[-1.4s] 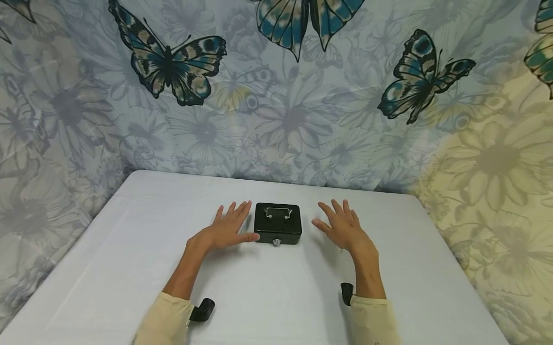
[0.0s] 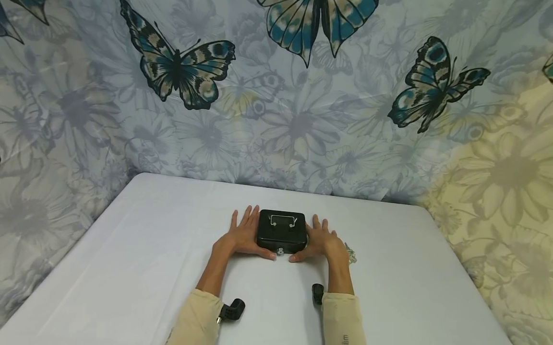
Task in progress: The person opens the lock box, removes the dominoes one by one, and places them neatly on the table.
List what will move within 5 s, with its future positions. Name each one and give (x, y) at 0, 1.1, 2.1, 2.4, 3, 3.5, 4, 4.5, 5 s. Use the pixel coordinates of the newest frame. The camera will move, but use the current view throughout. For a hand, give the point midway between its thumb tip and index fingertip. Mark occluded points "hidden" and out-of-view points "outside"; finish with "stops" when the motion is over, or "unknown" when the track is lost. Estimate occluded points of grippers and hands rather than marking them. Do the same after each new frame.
black metal lock box: (282, 232) (285, 224) stops
left hand: (274, 233) (278, 222) (275, 219) unknown
right hand: (305, 240) (308, 232) (311, 230) (312, 231) (334, 224) (358, 244) (359, 254) stops

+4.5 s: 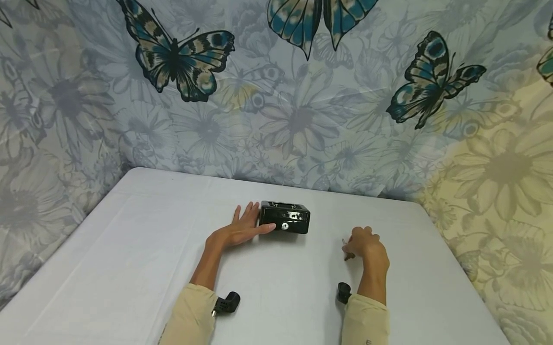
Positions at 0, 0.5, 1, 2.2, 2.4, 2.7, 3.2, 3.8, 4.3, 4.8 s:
small silver keys on a ring: (347, 251) (346, 251) (344, 230) (316, 230) (311, 232) (296, 239) (285, 237) stops
right hand: (356, 250) (356, 250) (352, 237) (316, 222) (310, 230) (303, 244) (298, 243) (298, 239) (297, 240) (294, 234)

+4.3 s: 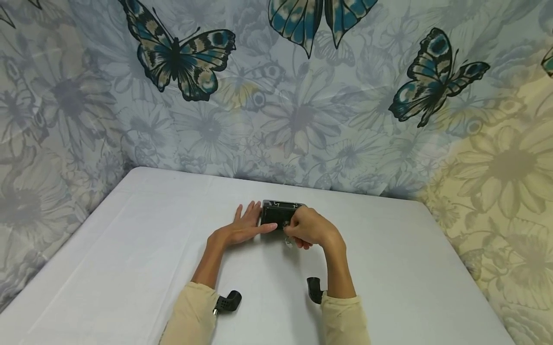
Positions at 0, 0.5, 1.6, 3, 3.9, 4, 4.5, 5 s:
black metal lock box: hidden (284, 215) hidden (287, 215) (286, 216) (286, 217) (286, 224) (287, 227)
small silver keys on a ring: (289, 237) (287, 233) (288, 233) (287, 230) (285, 241) (288, 239) (284, 250) (286, 256)
right hand: (299, 239) (295, 233) (296, 230) (295, 231) (299, 232) (304, 230) (317, 209) (310, 215)

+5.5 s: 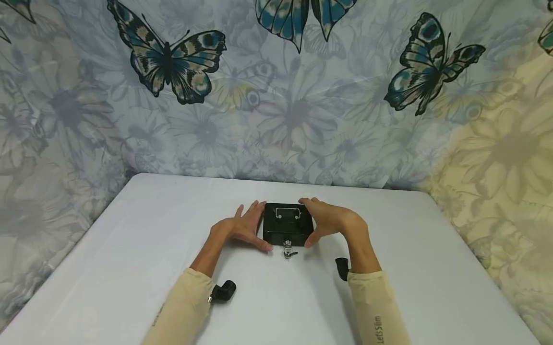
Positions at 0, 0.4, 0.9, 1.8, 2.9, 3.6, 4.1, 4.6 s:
right hand: (309, 222) (306, 226) (305, 226) (306, 225) (306, 200) (316, 183) stops

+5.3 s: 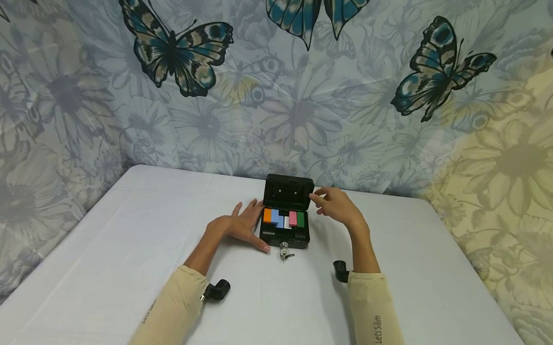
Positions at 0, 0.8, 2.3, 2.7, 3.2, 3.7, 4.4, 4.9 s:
right hand: (320, 195) (318, 202) (301, 213) (300, 215) (299, 217) (298, 217) (300, 212) (298, 208)

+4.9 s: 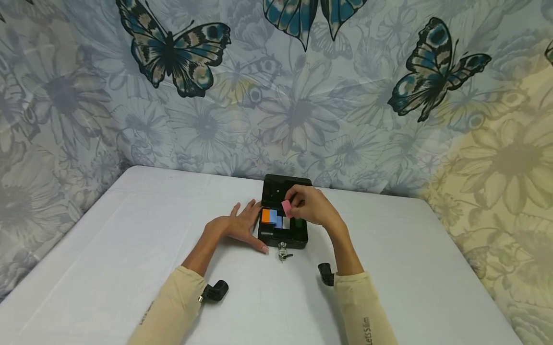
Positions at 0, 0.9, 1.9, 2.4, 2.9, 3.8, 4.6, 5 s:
pink domino: (287, 208) (292, 203) (310, 207) (323, 216) (326, 230) (328, 232) stops
right hand: (296, 208) (301, 201) (320, 205) (331, 214) (334, 228) stops

